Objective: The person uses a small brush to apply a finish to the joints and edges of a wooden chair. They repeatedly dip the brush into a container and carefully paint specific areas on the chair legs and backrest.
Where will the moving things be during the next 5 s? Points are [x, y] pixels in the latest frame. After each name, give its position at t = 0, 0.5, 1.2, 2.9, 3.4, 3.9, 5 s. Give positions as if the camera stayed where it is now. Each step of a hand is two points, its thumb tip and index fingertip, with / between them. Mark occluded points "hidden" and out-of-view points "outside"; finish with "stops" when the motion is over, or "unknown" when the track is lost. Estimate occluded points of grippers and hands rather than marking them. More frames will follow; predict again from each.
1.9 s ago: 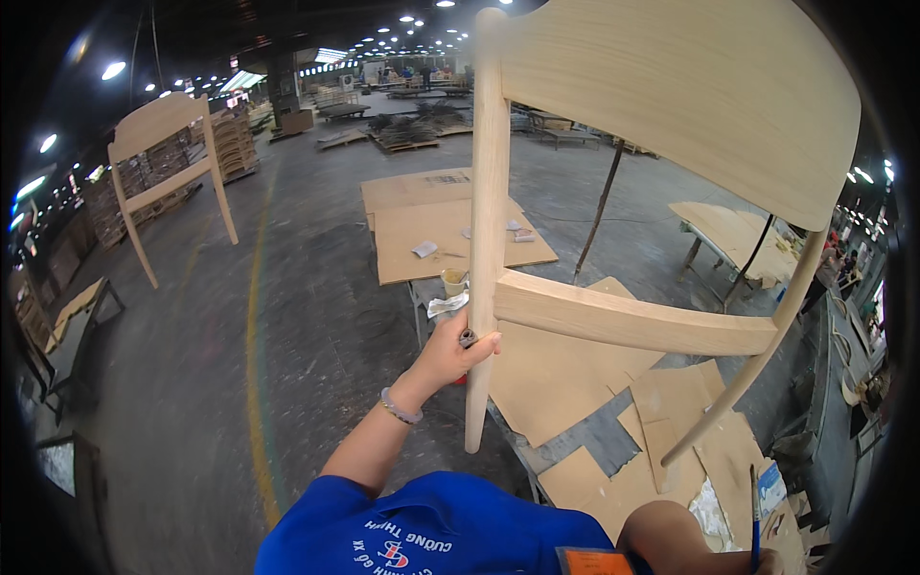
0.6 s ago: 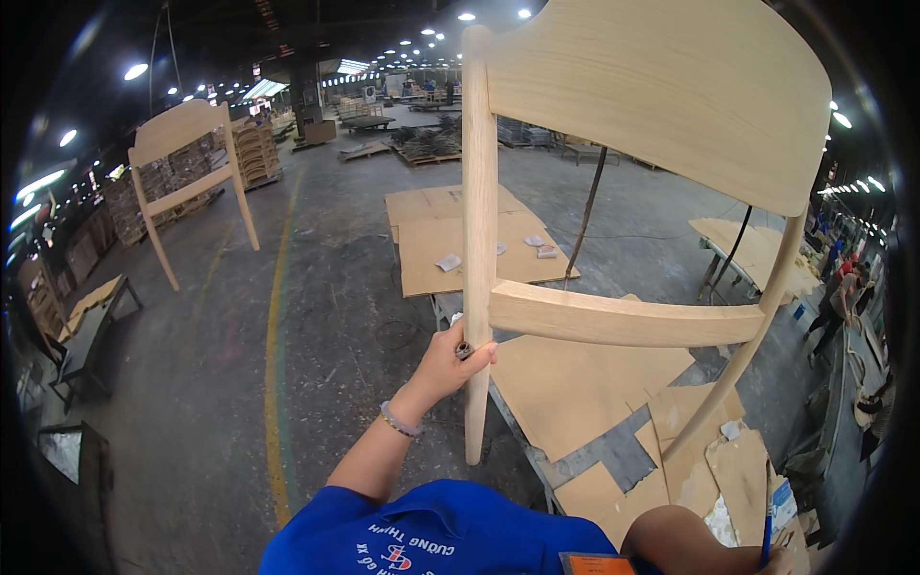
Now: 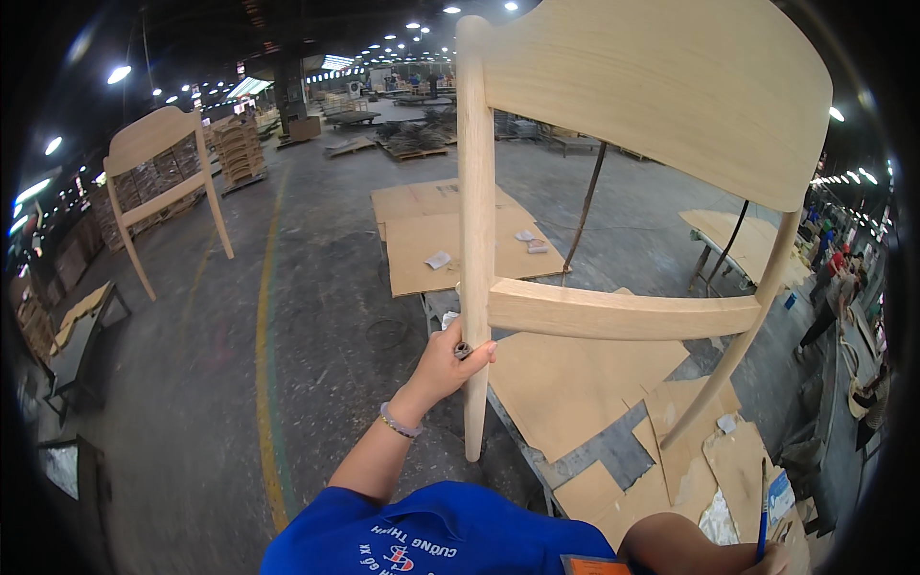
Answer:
wooden chair back frame: [650, 115] [644, 119] [627, 111] [595, 103] [571, 98] [543, 89] [551, 94]
small blue paintbrush: [763, 523] [712, 493] [654, 471] hidden hidden [722, 399] [706, 417]
small white tube container: [461, 349] [464, 337] [449, 326] [440, 328] [427, 330] [399, 317] [408, 315]
left hand: [494, 346]/[488, 331] [494, 335]/[491, 316] [479, 327]/[477, 294] [468, 318]/[463, 300] [455, 319]/[445, 302] [422, 304]/[411, 289] [430, 300]/[425, 291]

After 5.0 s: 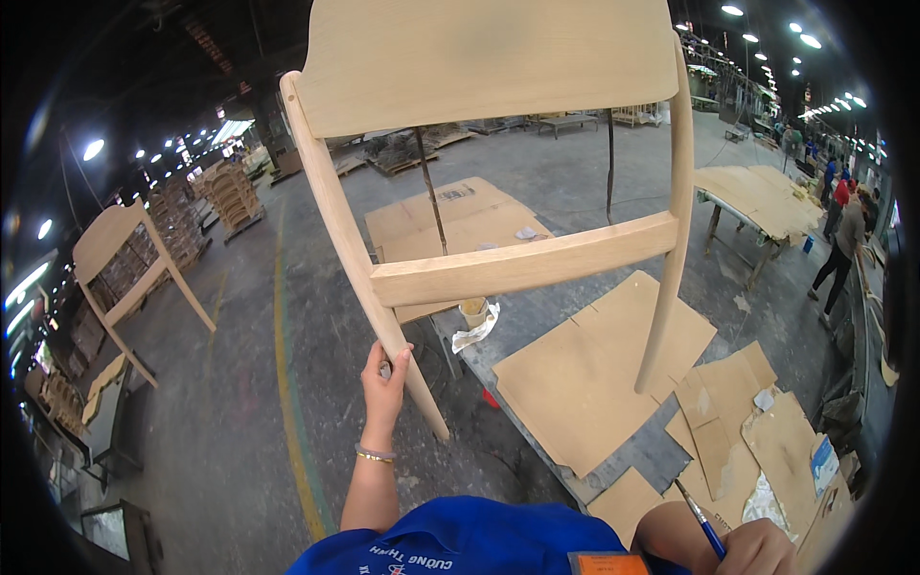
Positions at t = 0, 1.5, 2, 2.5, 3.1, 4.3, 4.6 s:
wooden chair back frame: [496, 79] [435, 87] [420, 81] [426, 78] [460, 88] [449, 92] [445, 90]
small blue paintbrush: [709, 530] [700, 404] [548, 436] [472, 424] [477, 318] [525, 286] [520, 269]
small white tube container: [385, 369] [366, 391] [350, 356] [341, 335] [372, 328] [364, 327] [360, 319]
left hand: [405, 351]/[400, 339] [387, 371]/[379, 363] [368, 341]/[359, 330] [358, 322]/[353, 313] [390, 317]/[383, 304] [381, 315]/[376, 304] [372, 308]/[364, 298]

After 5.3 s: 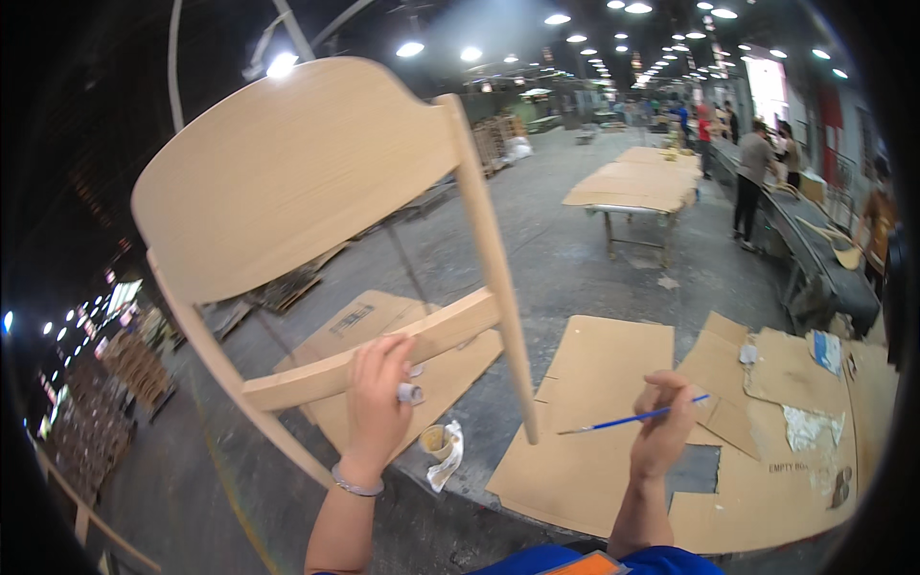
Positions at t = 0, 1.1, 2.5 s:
wooden chair back frame: [309, 194] [270, 232] [269, 230]
small blue paintbrush: [632, 418] [487, 212] [453, 197]
small white tube container: [410, 392] [392, 402] [390, 393]
left hand: [405, 370]/[408, 344] [386, 384]/[384, 359] [384, 376]/[381, 354]
right hand: [695, 387]/[649, 381] [512, 237]/[499, 217] [468, 208]/[460, 195]

